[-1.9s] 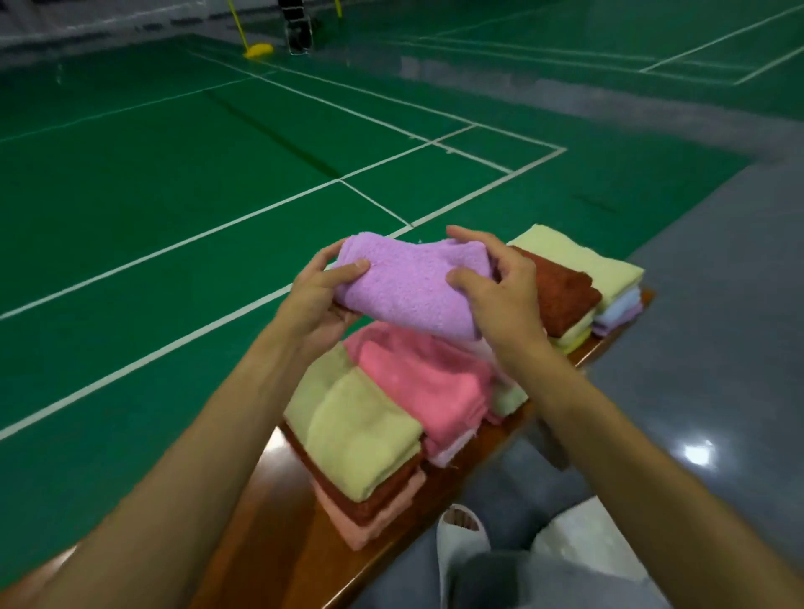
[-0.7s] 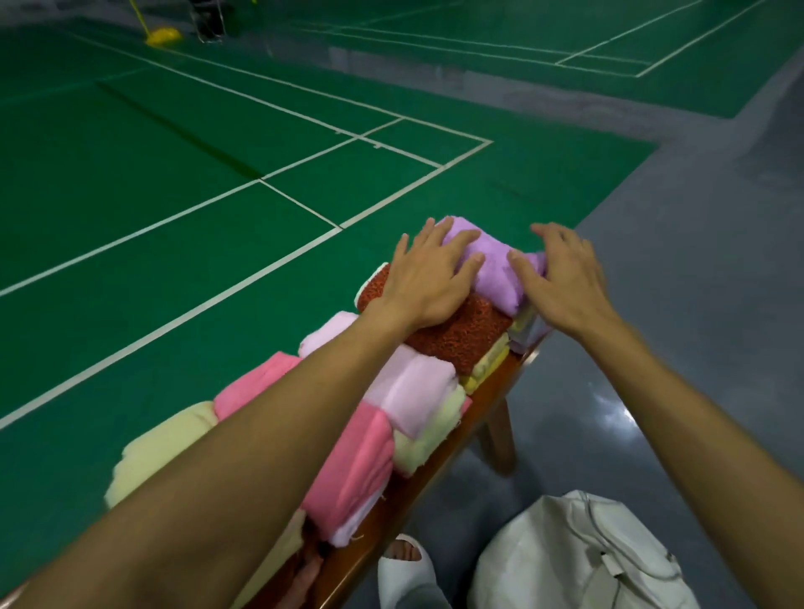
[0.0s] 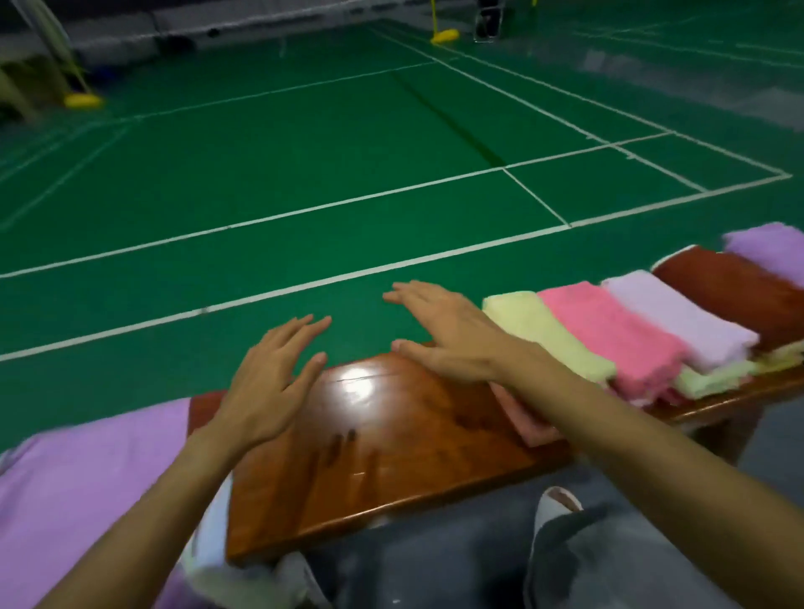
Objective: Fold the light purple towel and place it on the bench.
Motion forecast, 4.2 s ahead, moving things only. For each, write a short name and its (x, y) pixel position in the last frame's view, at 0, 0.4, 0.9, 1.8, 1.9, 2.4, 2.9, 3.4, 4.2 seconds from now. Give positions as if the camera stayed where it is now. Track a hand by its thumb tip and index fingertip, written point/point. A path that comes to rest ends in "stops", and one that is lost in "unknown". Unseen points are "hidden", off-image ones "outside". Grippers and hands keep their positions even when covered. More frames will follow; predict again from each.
light purple towel: (82, 496) (82, 496) (76, 549) (369, 448) (378, 442) (360, 456) (366, 454) (359, 454) (348, 456)
left hand: (324, 355)/(329, 323) (46, 510)/(53, 491) outside (288, 423)/(282, 428) (304, 433)/(289, 423) (340, 440)/(334, 396) (302, 434)/(283, 406) (268, 439)/(252, 444) (238, 450)/(232, 430)
right hand: (395, 344)/(389, 295) (203, 455)/(203, 445) (182, 463)/(181, 466) (430, 361)/(431, 374) (439, 348)/(441, 361) (345, 441)/(347, 395) (426, 388)/(448, 357) (435, 387)/(445, 377) (455, 387)/(444, 376)

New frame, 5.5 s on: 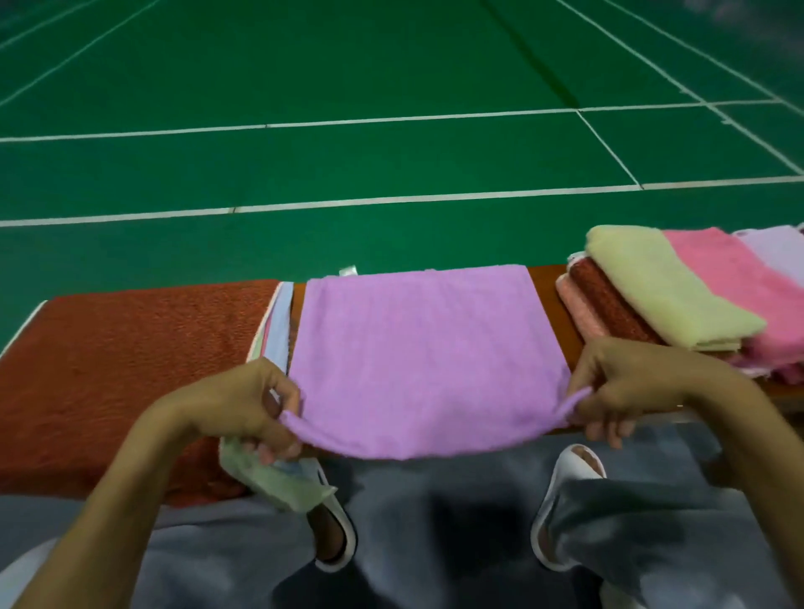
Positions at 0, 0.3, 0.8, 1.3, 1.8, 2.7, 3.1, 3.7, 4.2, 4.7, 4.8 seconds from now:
light purple towel: (425, 362) (428, 365) (432, 364) (428, 366) (433, 364) (440, 363) (430, 293) (433, 344) stops
left hand: (295, 454)/(281, 436) (334, 408)/(322, 413) (383, 345)/(364, 302) (331, 338)/(302, 318) (330, 335)/(313, 355) (298, 322)/(298, 303) (282, 249)/(284, 259) (319, 376)/(310, 373) (424, 340)/(413, 298) (375, 331)/(358, 292) (379, 332)/(353, 288)
right hand: (579, 414)/(572, 430) (554, 406)/(555, 406) (484, 337)/(487, 294) (522, 318)/(543, 294) (524, 316)/(542, 322) (570, 297)/(561, 274) (587, 217)/(574, 230) (594, 356)/(556, 339) (433, 339)/(430, 298) (497, 316)/(515, 280) (507, 312)/(537, 279)

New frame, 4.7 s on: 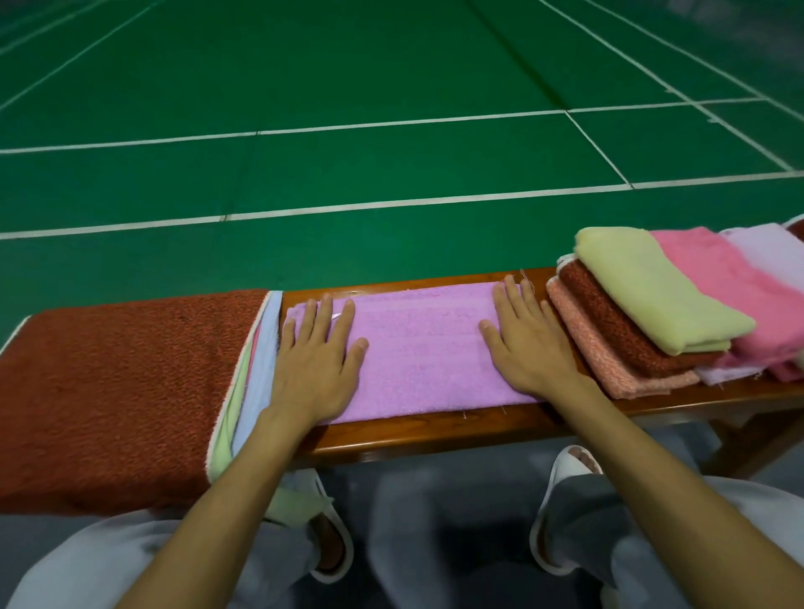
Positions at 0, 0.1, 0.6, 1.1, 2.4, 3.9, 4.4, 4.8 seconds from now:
light purple towel: (423, 350) (423, 350) (442, 349) (429, 357) (402, 354) stops
left hand: (362, 338)/(345, 299) (366, 340)/(340, 295) (427, 358)/(402, 308) (371, 261)/(407, 276) (385, 362)/(362, 310) (378, 333)/(372, 302) (349, 345)/(356, 319) (362, 336)/(332, 364)
right hand: (485, 320)/(503, 283) (495, 315)/(525, 282) (523, 294)/(538, 299) (428, 296)/(432, 232) (441, 336)/(443, 295) (421, 326)/(425, 289) (446, 356)/(441, 321) (456, 321)/(482, 344)

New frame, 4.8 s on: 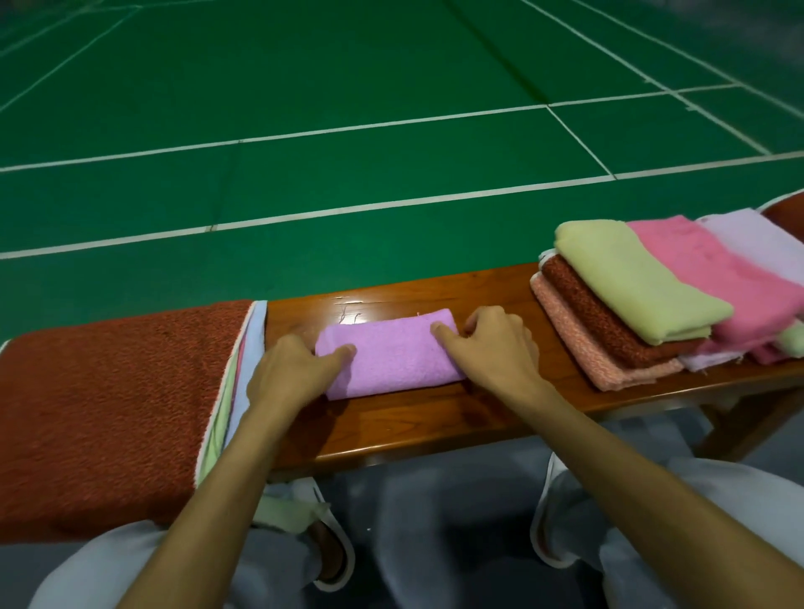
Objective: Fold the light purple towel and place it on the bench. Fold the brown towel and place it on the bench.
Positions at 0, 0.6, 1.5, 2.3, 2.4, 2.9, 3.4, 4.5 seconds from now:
light purple towel: (389, 354) (441, 305) outside outside outside outside stops
brown towel with white edging: (107, 414) (107, 414) (107, 414) (107, 414) (107, 414) (107, 414) (107, 414) (95, 435)
left hand: (348, 342)/(318, 371) (399, 293)/(399, 251) (755, 181)/(797, 174) outside outside outside (546, 240)/(550, 212) outside
right hand: (440, 322)/(467, 343) (487, 292)/(487, 236) outside outside outside outside (577, 231)/(563, 187) (216, 364)/(218, 372)

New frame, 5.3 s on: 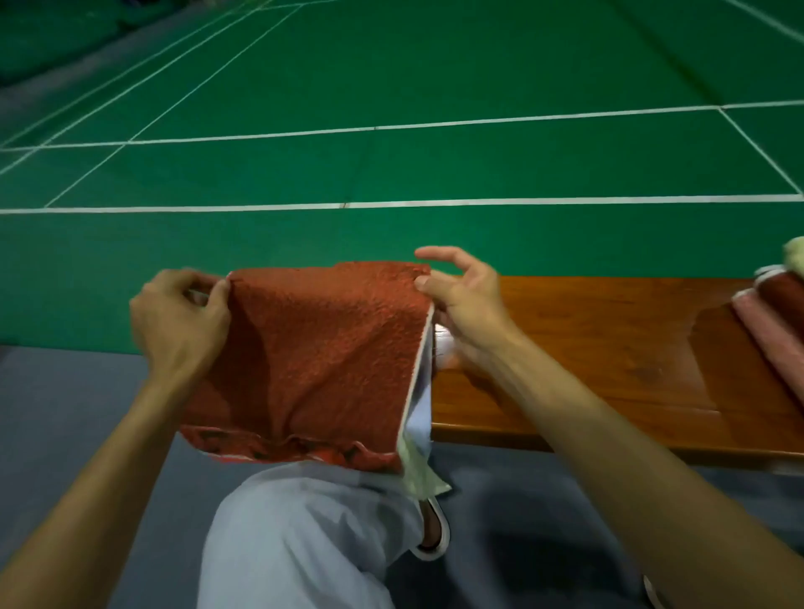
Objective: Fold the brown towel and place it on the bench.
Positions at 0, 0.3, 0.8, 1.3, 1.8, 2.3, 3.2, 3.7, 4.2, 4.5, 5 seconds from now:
brown towel with white edging: (314, 362) (497, 343) (584, 376) (580, 366) (579, 369) (593, 373) (595, 366) (608, 341) (633, 231) (588, 355) (586, 367)
left hand: (225, 280)/(222, 285) (392, 247)/(392, 256) (517, 329)/(500, 308) (523, 333)/(509, 299) (469, 327)/(439, 315) (476, 317)/(471, 307) (455, 320)/(453, 304) (464, 242)/(467, 247) (472, 244)/(465, 247) (464, 398)/(448, 406) (532, 312)/(520, 324)
right hand: (414, 290)/(415, 260) (604, 248)/(610, 205) (673, 314)/(676, 295) (618, 344)/(615, 299) (677, 330)/(707, 312) (689, 320)/(703, 287) (731, 338)/(718, 320) (757, 230)/(744, 232) outside (773, 426)/(783, 443) (686, 331)/(691, 338)

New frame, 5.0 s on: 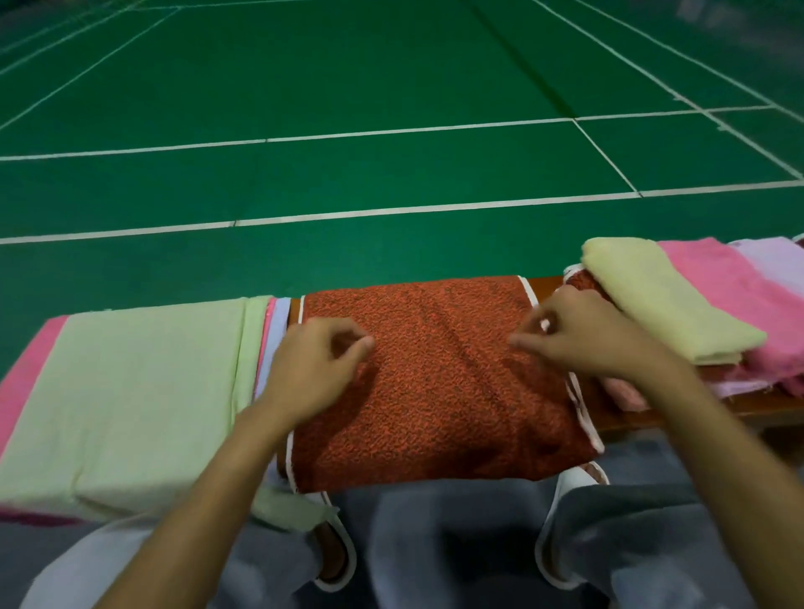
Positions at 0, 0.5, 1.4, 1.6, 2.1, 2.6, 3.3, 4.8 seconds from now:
brown towel with white edging: (433, 380) (433, 380) (428, 380) (428, 379) (426, 359) (418, 322) (430, 361) (435, 359)
left hand: (373, 333)/(369, 344) (400, 357)/(385, 313) (344, 353)/(306, 332) (332, 347)/(327, 341) (291, 340)/(297, 306) (278, 281)/(261, 268) (294, 392)/(306, 386) (438, 354)/(421, 305)
right hand: (506, 335)/(514, 339) (440, 350)/(454, 305) (510, 332)/(531, 340) (513, 324)/(529, 326) (541, 313)/(529, 282) (563, 266)/(556, 256) (589, 333)/(565, 323) (509, 318)/(533, 320)

